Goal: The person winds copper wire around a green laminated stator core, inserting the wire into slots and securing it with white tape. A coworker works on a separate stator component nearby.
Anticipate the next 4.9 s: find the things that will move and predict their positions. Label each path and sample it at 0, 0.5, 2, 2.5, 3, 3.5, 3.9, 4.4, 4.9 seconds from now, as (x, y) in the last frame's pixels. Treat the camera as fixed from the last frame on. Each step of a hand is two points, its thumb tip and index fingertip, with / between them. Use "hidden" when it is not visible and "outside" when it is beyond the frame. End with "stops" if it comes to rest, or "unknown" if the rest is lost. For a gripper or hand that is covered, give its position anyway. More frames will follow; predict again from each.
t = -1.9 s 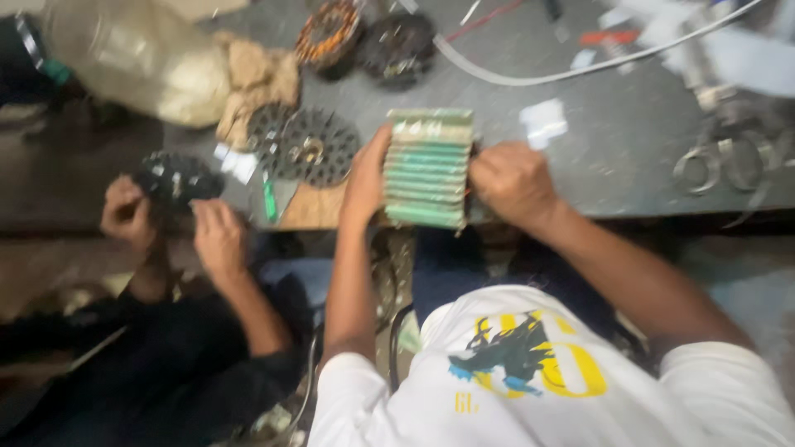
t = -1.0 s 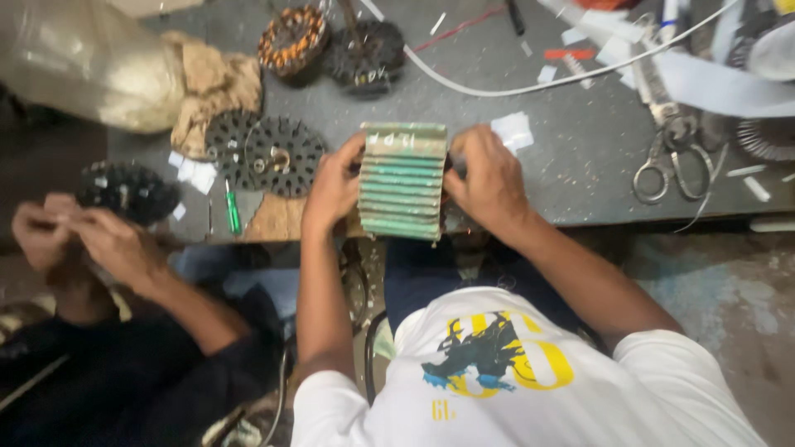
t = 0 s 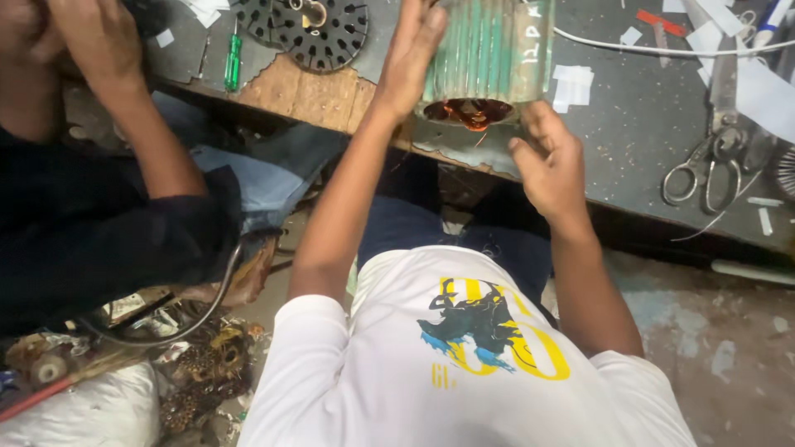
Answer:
green ribbed motor stator housing: (484, 56) (498, 83) (480, 80) (481, 82) (472, 95) (470, 92) (470, 89) (478, 76) (483, 77)
left hand: (441, 16)/outside (467, 157)/(462, 138) (441, 133)/(448, 140) (440, 137)/(449, 141) (437, 126)/(443, 150) (441, 122)/(439, 142) (441, 122)/(447, 140) (460, 139)/(449, 130) (464, 150)/(456, 145)
right hand: (513, 146)/(522, 99) (482, 162)/(487, 123) (468, 145)/(474, 130) (474, 148)/(475, 131) (467, 143)/(466, 129) (471, 142)/(469, 129) (481, 136)/(465, 119) (479, 141)/(476, 110) (481, 137)/(480, 130)

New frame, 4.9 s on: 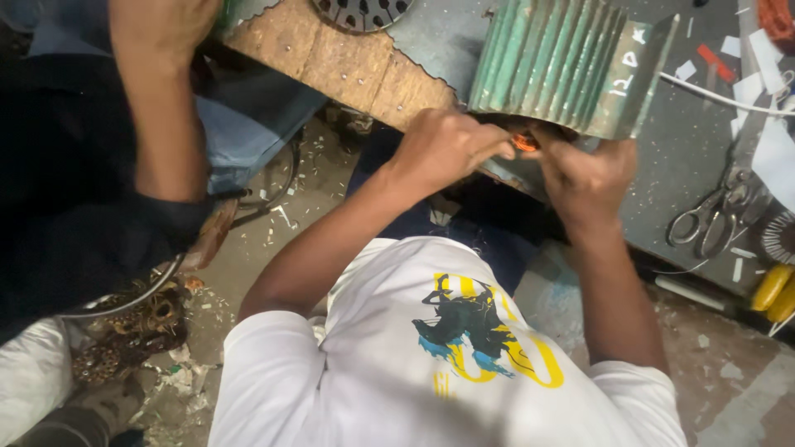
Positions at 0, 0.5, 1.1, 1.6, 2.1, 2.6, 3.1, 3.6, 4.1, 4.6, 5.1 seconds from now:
green ribbed motor stator housing: (565, 68) (565, 70) (561, 53) (557, 45) (567, 44) (547, 69) (539, 90) (537, 111) stops
left hand: (509, 150)/(502, 141) (501, 138)/(508, 127) (488, 121)/(482, 123) (501, 121)/(482, 121) (527, 105)/(471, 39) (486, 116)/(464, 58) (480, 116)/(462, 60) (466, 156)/(422, 86) (490, 183)/(485, 168) (490, 189)/(490, 179) (496, 204)/(500, 194)
right hand: (532, 139)/(537, 132) (525, 135)/(542, 135) (522, 128)/(530, 118) (516, 125)/(533, 113) (529, 105)/(581, 77) (514, 148)/(551, 117) (518, 139)/(552, 114) (526, 173)/(587, 162) (457, 212)/(461, 207) (511, 203)/(513, 192) (514, 196)/(514, 180)

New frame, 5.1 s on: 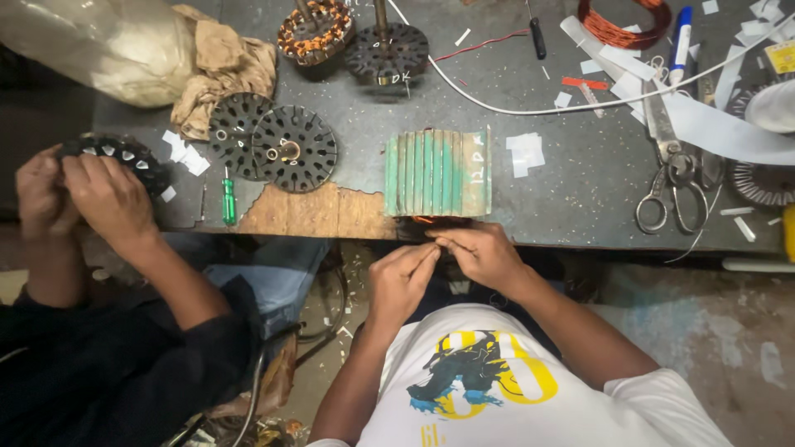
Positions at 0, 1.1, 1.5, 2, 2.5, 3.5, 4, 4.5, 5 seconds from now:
left hand: (428, 255)/(428, 246) (417, 249)/(416, 240) (415, 239)/(416, 234) (417, 239)/(412, 236) (423, 235)/(423, 227) (426, 242)/(430, 233) (432, 247)/(424, 233) (409, 242)/(421, 229) (414, 247)/(424, 237)
right hand: (441, 242)/(434, 231) (434, 249)/(428, 237) (435, 250)/(433, 239) (438, 245)/(434, 233) (437, 238)/(433, 229) (436, 249)/(435, 237) (436, 246)/(432, 236) (452, 243)/(451, 236) (441, 238)/(433, 227)

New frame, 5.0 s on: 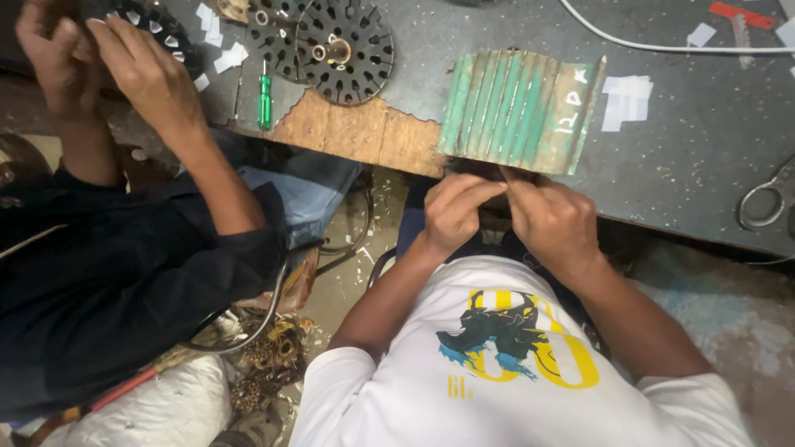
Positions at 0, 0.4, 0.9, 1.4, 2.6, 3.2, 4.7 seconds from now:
green ribbed motor stator housing: (519, 112) (519, 112) (519, 112) (519, 112) (498, 116) stops
left hand: (477, 190)/(493, 181) (479, 184)/(490, 179) (481, 185)/(490, 180) (461, 158)/(433, 42) (482, 203)/(490, 187) (470, 196)/(481, 185) (467, 185)/(472, 178)
right hand: (512, 186)/(506, 171) (507, 184)/(518, 197) (519, 204)/(524, 204) (640, 125)/(642, 105) (507, 202)/(509, 177) (498, 190)/(505, 171) (500, 180)/(517, 175)

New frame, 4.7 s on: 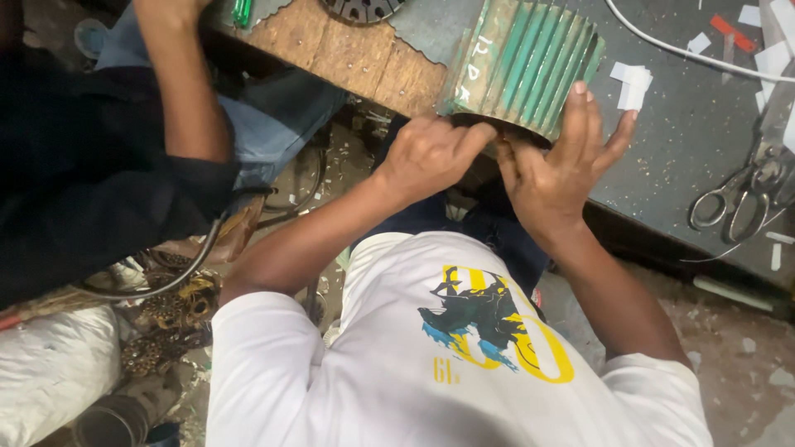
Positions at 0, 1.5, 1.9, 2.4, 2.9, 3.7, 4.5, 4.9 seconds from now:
green ribbed motor stator housing: (522, 68) (491, 78) (521, 67) (565, 71) (585, 99) (544, 95) (537, 108) (536, 104)
left hand: (470, 138)/(480, 131) (453, 88)/(433, 58) (419, 90)/(416, 79) (506, 154)/(511, 108) (504, 159)/(514, 109) (473, 111)/(478, 89) (477, 109)/(486, 103) (472, 122)/(480, 94)
right hand: (499, 144)/(518, 144) (485, 130)/(570, 100) (572, 123)/(646, 83) (593, 131)/(617, 98) (555, 179)/(582, 144) (576, 143)/(569, 117) (569, 142)/(567, 134) (572, 153)/(571, 126)

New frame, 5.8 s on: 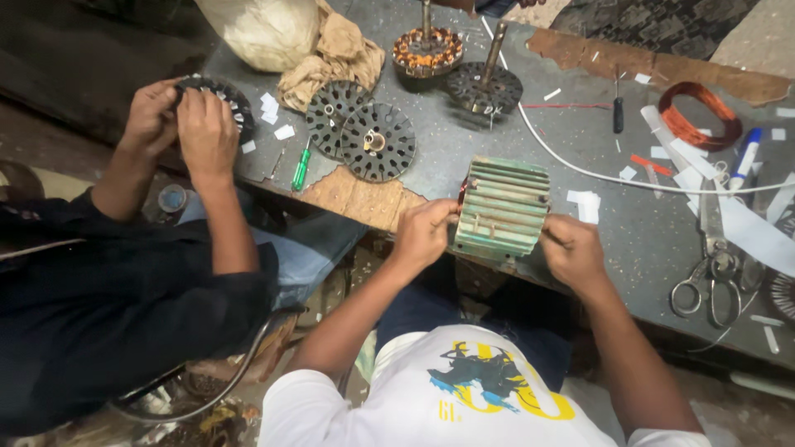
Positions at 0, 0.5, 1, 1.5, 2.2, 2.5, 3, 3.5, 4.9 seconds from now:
left hand: (445, 215)/(461, 203) (455, 222)/(455, 206) (447, 223)/(451, 213) (450, 224)/(453, 218) (456, 215)/(458, 202) (440, 215)/(455, 202) (464, 224)/(456, 223) (457, 226)/(460, 208) (440, 213)/(451, 201)
right hand: (539, 234)/(533, 222) (532, 238)/(529, 222) (533, 242)/(528, 229) (538, 239)/(538, 235) (533, 235)/(533, 222) (539, 239)/(534, 223) (545, 244)/(539, 238) (536, 248)/(529, 229) (532, 237)/(523, 229)

